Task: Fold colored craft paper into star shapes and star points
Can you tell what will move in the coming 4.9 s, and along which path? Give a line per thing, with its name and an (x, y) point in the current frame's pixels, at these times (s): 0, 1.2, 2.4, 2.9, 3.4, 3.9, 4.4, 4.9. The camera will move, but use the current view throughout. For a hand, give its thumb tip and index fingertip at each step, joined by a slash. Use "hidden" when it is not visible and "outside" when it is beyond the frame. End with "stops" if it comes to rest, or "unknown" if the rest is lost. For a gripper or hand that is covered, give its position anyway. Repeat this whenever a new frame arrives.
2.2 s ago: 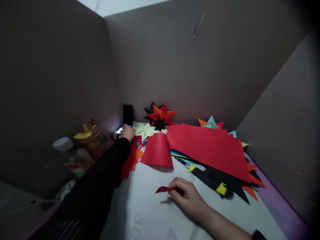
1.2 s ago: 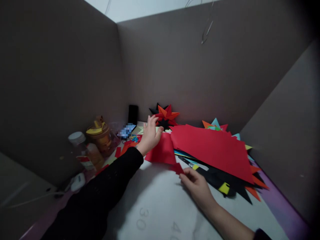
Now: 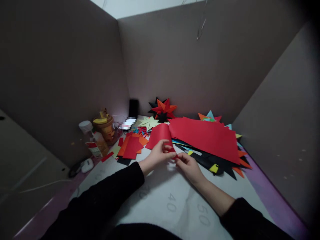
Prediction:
left hand: (177, 155)/(171, 143) (167, 157)/(170, 157) (171, 157)/(167, 153) (171, 154)/(169, 152) (172, 160)/(170, 158) (174, 162)/(172, 158) (172, 160)/(170, 156) (172, 161)/(172, 156)
right hand: (175, 158)/(177, 162) (175, 158)/(177, 156) (173, 161)/(176, 155) (175, 159)/(177, 154) (175, 159)/(177, 157) (176, 159)/(175, 159) stops

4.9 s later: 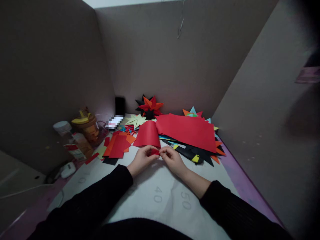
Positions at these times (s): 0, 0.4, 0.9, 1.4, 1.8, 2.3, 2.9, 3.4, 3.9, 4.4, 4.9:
small folded red paper piece: (155, 152) (156, 153) (155, 153) (157, 153) (157, 152) (155, 150) (157, 159) (162, 148) stops
left hand: (158, 156)/(158, 152) (158, 155)/(158, 151) (159, 156)/(158, 151) (159, 153)/(157, 151) (157, 151)/(155, 150) (155, 148)/(152, 147) (155, 155)/(160, 154) (156, 151)/(155, 152) (158, 152)/(158, 154) (156, 152)/(158, 150) (157, 153)/(160, 151)
right hand: (161, 153)/(160, 154) (163, 154)/(161, 156) (162, 153)/(161, 154) (161, 153)/(163, 150) (161, 151)/(167, 147) (163, 150)/(170, 144) (157, 160)/(159, 153) (161, 150)/(163, 152) (160, 152)/(160, 150) stops

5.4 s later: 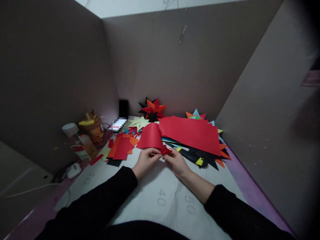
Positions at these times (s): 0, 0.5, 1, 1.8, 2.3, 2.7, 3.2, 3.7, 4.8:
left hand: (161, 155)/(161, 154) (163, 155)/(161, 155) (164, 157)/(163, 158) (163, 155)/(162, 157) (163, 155)/(161, 158) (163, 155)/(160, 159) (161, 153)/(159, 157) (149, 141)/(148, 145) unknown
right hand: (163, 155)/(164, 154) (164, 153)/(165, 154) (165, 153)/(166, 153) (164, 152)/(166, 156) (162, 154)/(164, 158) (163, 155)/(164, 158) (161, 156)/(163, 160) stops

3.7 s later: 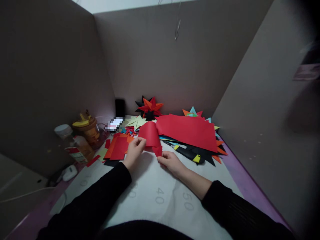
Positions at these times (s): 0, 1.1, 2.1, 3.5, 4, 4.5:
curled red paper sheet: (149, 135) hidden (128, 123) stops
right hand: (157, 158)/(160, 160) (157, 159)/(161, 161) (156, 162)/(158, 164) (161, 159)/(158, 158) (160, 156)/(159, 155) (160, 153)/(165, 152)

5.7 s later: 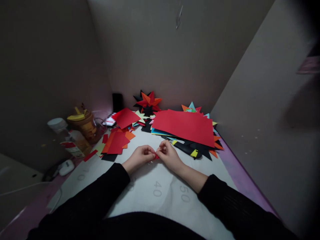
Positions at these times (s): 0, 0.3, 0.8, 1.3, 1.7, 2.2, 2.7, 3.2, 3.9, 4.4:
small folded red paper piece: (156, 155) (155, 154) (155, 152) (156, 151) (155, 154) (155, 149) (154, 149) (155, 150) stops
left hand: (157, 156)/(155, 154) (156, 153)/(153, 151) (153, 151)/(152, 150) (153, 153)/(155, 149) (151, 152)/(154, 149) (150, 148)/(149, 147) (149, 147)/(148, 147) (150, 148)/(150, 148) (151, 150)/(150, 149) (154, 151)/(153, 151)
right hand: (158, 152)/(161, 147) (158, 152)/(161, 147) (160, 153)/(158, 147) (160, 149)/(160, 144) (158, 152)/(156, 148) (161, 144)/(158, 148) (156, 150)/(155, 150) (158, 148)/(154, 150) (156, 148)/(157, 152) (156, 149)/(157, 152)

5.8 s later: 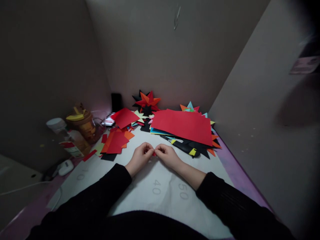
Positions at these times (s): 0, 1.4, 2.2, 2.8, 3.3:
small folded red paper piece: (154, 153) (153, 150) (153, 151) (144, 140) (141, 140)
left hand: (153, 149)/(153, 151) (150, 148)/(145, 139) (155, 151)/(153, 156) unknown
right hand: (155, 151)/(155, 154) (156, 148)/(158, 152) (155, 151)/(157, 154) (147, 137)/(147, 141) (145, 138)/(145, 135)

